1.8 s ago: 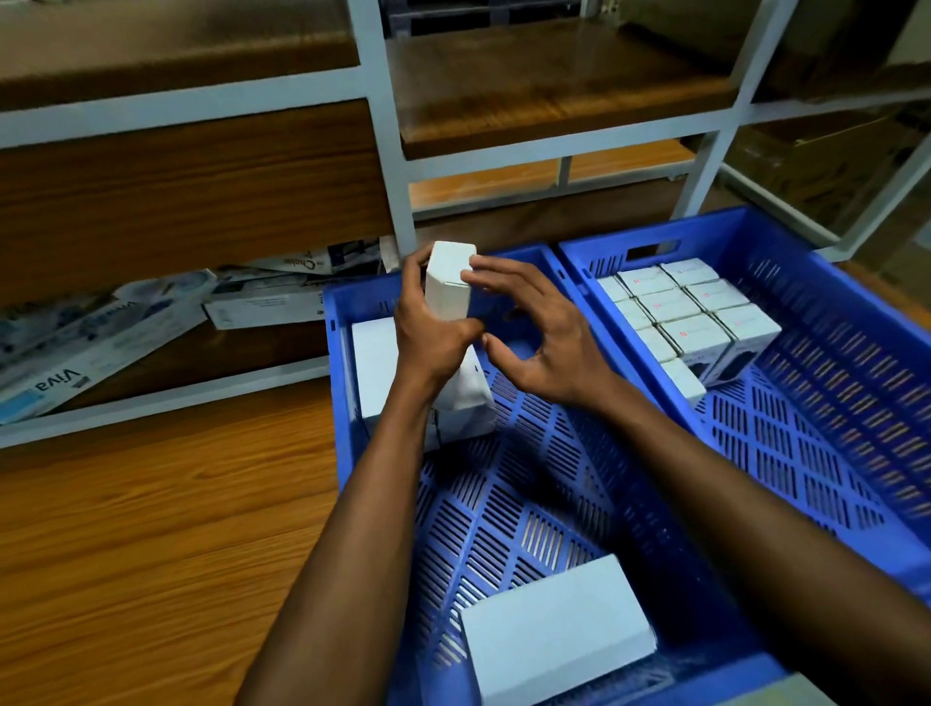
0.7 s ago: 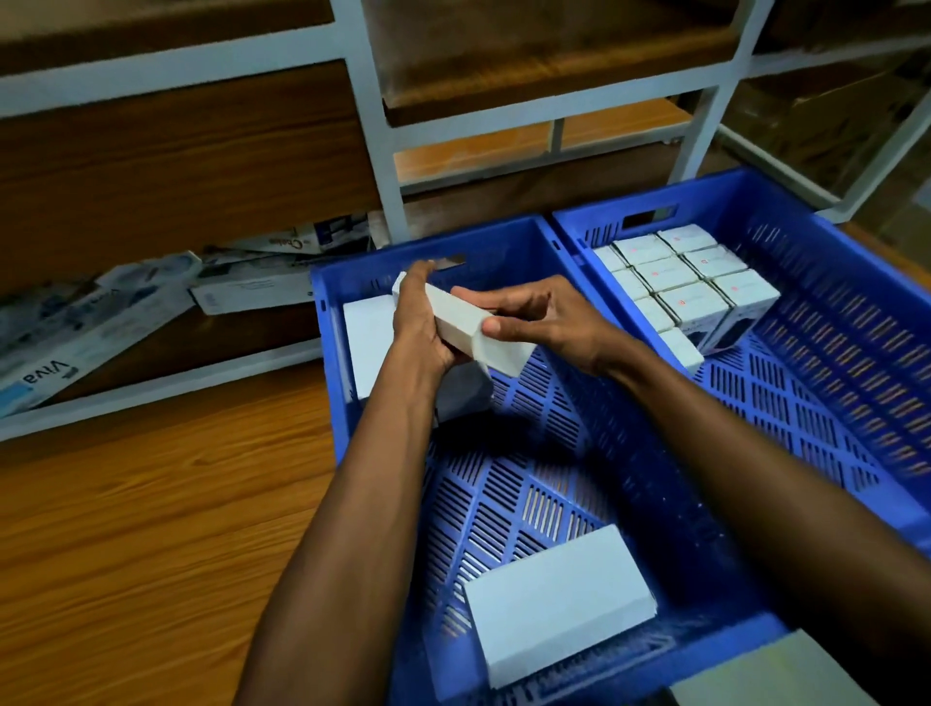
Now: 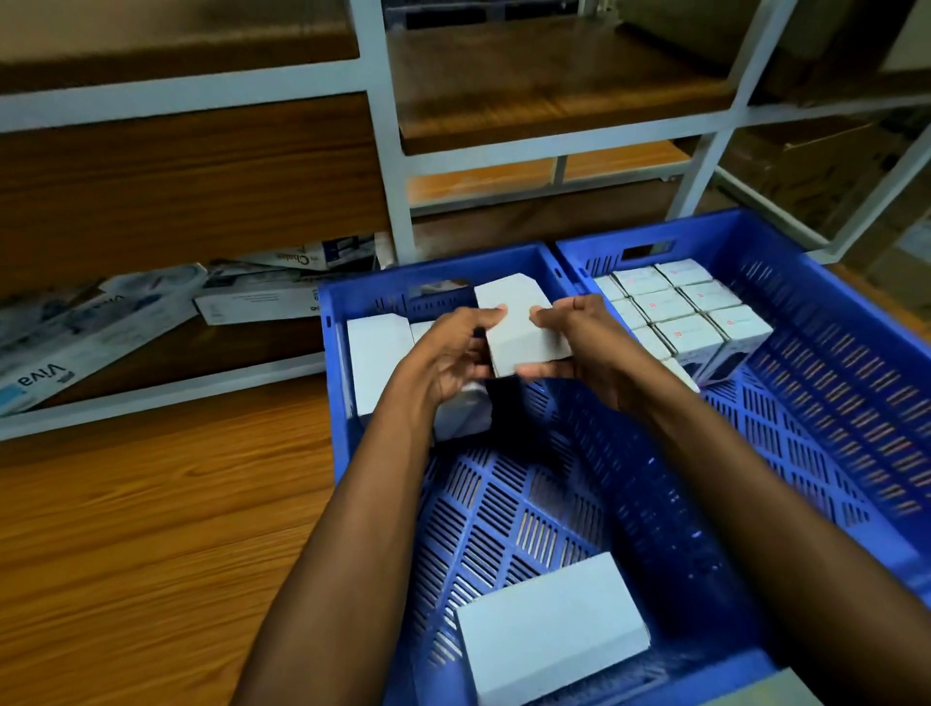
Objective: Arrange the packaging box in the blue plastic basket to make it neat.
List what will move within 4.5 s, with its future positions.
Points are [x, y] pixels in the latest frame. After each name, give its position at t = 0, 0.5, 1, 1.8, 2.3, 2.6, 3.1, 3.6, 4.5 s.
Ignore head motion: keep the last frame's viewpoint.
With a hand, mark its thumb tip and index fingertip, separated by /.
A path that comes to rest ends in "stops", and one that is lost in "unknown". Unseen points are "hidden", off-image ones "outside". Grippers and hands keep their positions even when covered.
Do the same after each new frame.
plain white carton: [521, 323] [508, 342] [504, 382] [520, 409] stops
plain white carton: [553, 629] [553, 629] [553, 629] [557, 640] [509, 423] [517, 373] [484, 327] [497, 281] [481, 349]
left hand: [502, 313]/[506, 322] [441, 335]/[455, 334] [469, 349]/[479, 341] [505, 381]/[524, 381] [460, 285]/[471, 296] [496, 310]/[482, 309] [432, 299]/[425, 310] [449, 296]/[436, 301] [391, 312]/[396, 325]
right hand: [532, 312]/[545, 315] [520, 366]/[534, 331] [519, 406]/[542, 382] [526, 657]/[536, 608] [496, 396]/[518, 409] [517, 315]/[517, 353] [499, 318]/[499, 294] [538, 275]/[573, 251] [488, 351]/[511, 328]

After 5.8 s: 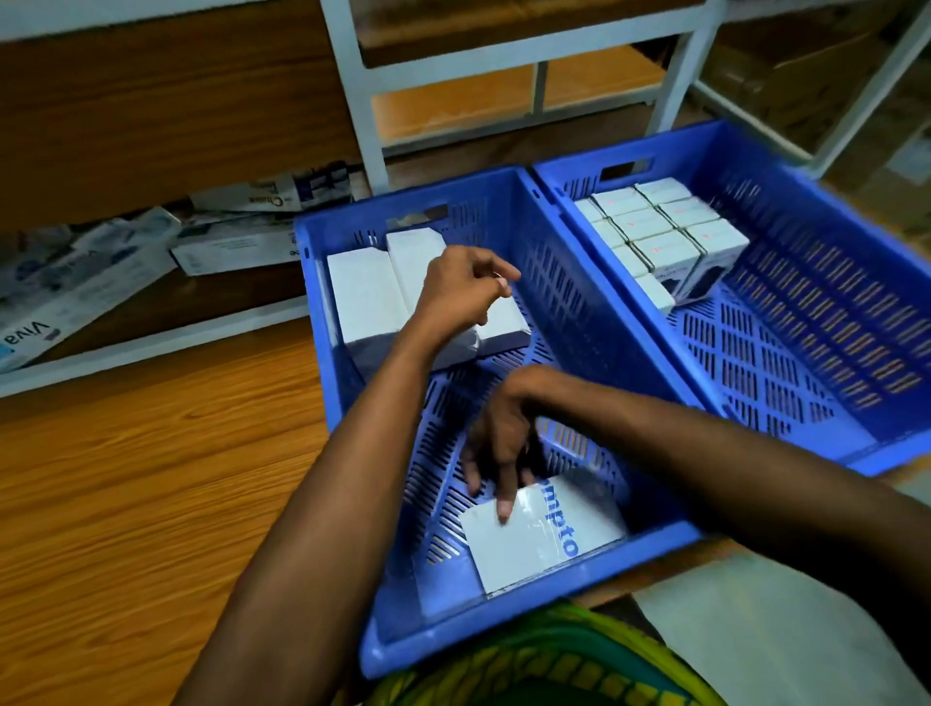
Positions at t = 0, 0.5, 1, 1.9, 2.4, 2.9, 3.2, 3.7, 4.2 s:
white carton with blue-lettered tape: [543, 528] [511, 359] [483, 220] [487, 235] [455, 228] [449, 232] [501, 242] [483, 277] [482, 276]
left hand: [497, 287]/[516, 281] [451, 245]/[463, 229] [402, 192]/[441, 207] [430, 211]/[447, 223] [407, 189]/[437, 204] [430, 194]/[442, 194] [451, 221]/[457, 207] [492, 294]/[465, 260] [466, 314]/[463, 283]
right hand: [503, 506]/[486, 485] [480, 321]/[472, 315] [520, 185]/[533, 199] [499, 189]/[547, 197] [452, 248]/[495, 186] [458, 275]/[478, 180] [490, 246]/[530, 222] [499, 289]/[514, 300] [489, 295]/[511, 291]

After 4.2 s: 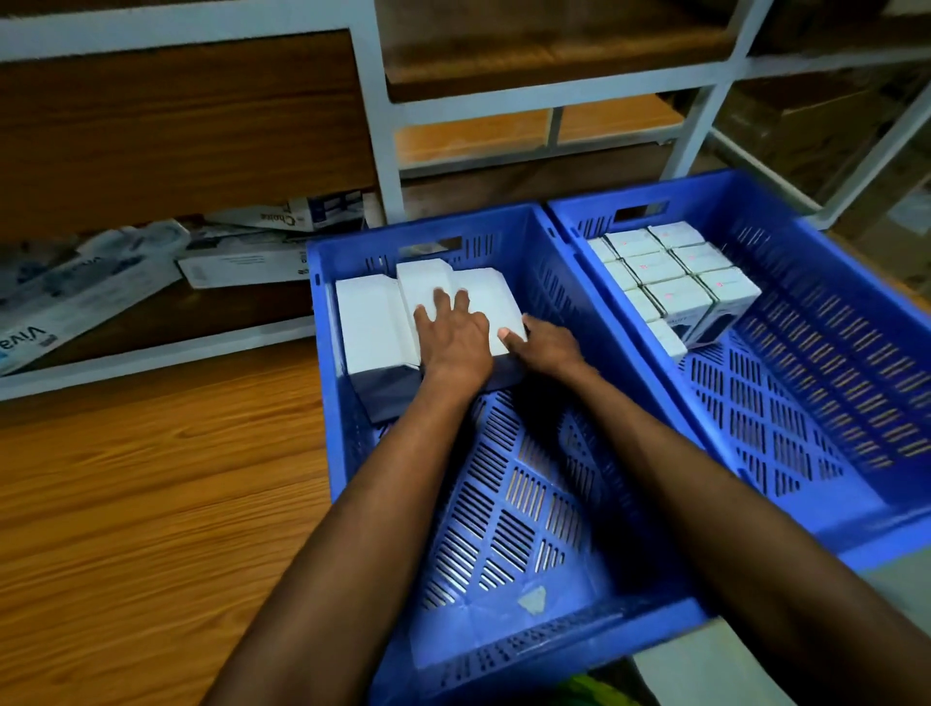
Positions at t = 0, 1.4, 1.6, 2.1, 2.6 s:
left hand: [475, 349]/[473, 316] [447, 386]/[448, 298] [471, 380]/[458, 283] [689, 349]/[682, 254] [666, 343]/[635, 290]
right hand: [498, 330]/[520, 326] [483, 389]/[469, 301] [489, 382]/[476, 279] [671, 312]/[660, 238] [658, 325]/[648, 270]

